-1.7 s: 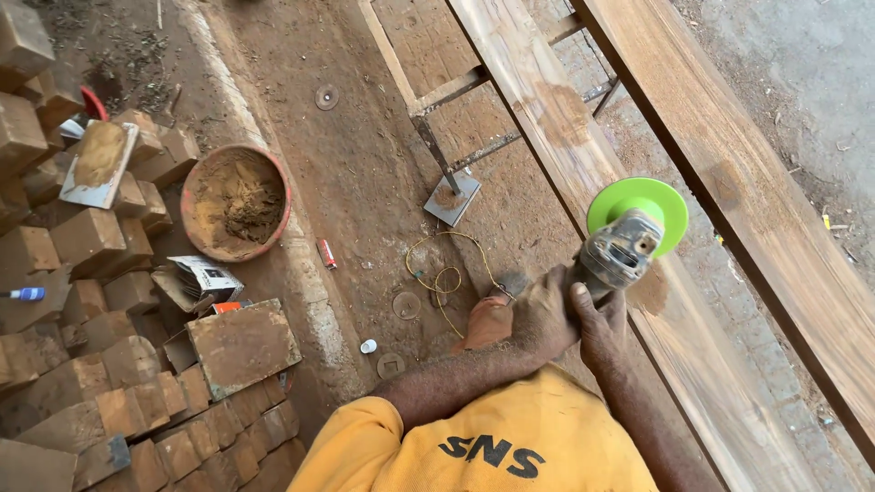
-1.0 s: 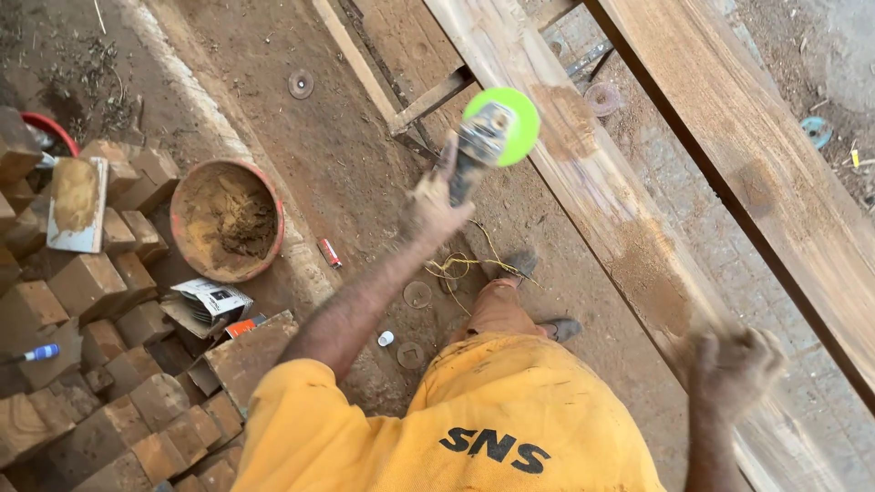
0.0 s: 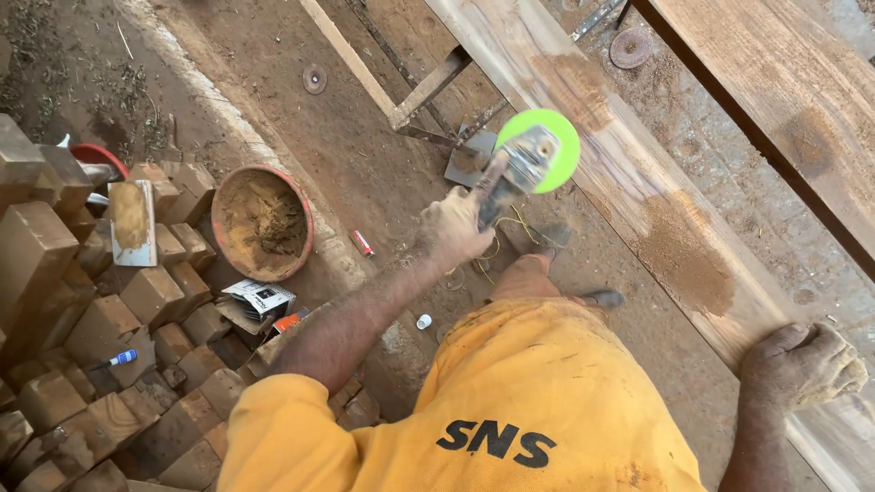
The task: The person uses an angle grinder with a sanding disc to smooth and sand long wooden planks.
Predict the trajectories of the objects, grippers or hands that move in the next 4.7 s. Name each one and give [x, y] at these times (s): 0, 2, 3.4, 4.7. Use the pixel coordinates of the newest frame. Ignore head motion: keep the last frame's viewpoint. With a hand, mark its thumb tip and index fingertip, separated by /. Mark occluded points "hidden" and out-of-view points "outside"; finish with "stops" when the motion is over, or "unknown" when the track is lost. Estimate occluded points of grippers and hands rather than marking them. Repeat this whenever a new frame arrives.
angle grinder with green disc: [522, 164] [580, 208] [546, 180] [486, 86]
left hand: [483, 221]/[471, 171] [549, 254]/[551, 207] [508, 245]/[498, 190] [478, 160]/[453, 107]

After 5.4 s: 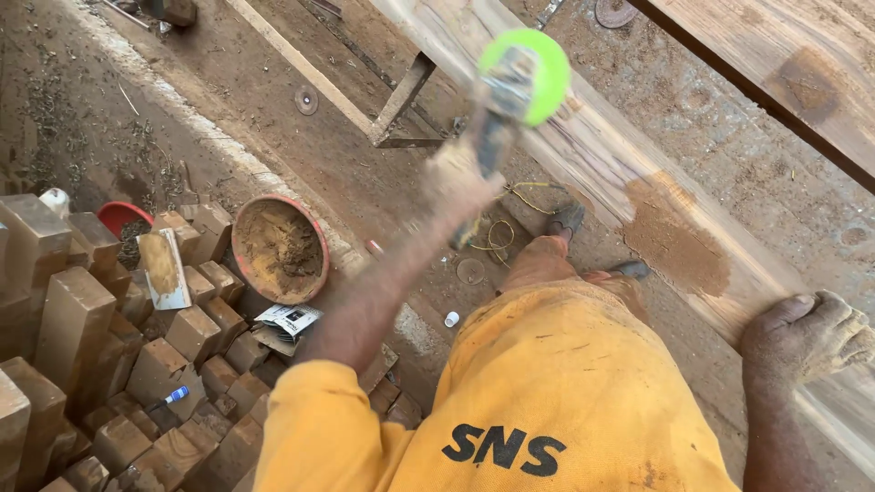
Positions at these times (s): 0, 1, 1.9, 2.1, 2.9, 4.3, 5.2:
angle grinder with green disc: [506, 96] [477, 105] [522, 188] [547, 210] [555, 230] [619, 285] [637, 300]
left hand: [488, 174]/[462, 95] [479, 182]/[448, 133] [507, 256]/[480, 197] [529, 286]/[517, 219] [539, 301]/[519, 236] [572, 338]/[567, 272] [595, 363]/[590, 304]
right hand: [800, 316]/[807, 311] [799, 311]/[806, 307] [841, 356]/[854, 353] [850, 351]/[862, 350] stops

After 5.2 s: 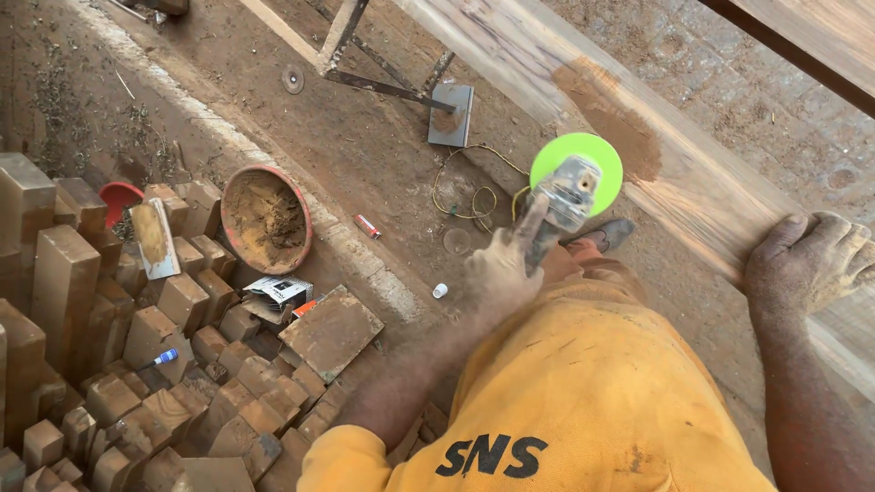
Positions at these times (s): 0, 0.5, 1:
angle grinder with green disc: [565, 194] [549, 182] outside
left hand: [529, 264]/[520, 202] [518, 241]/[506, 182] [339, 56]/outside
right hand: [790, 242]/[800, 239] [798, 239]/[814, 235] [808, 240]/[819, 242]

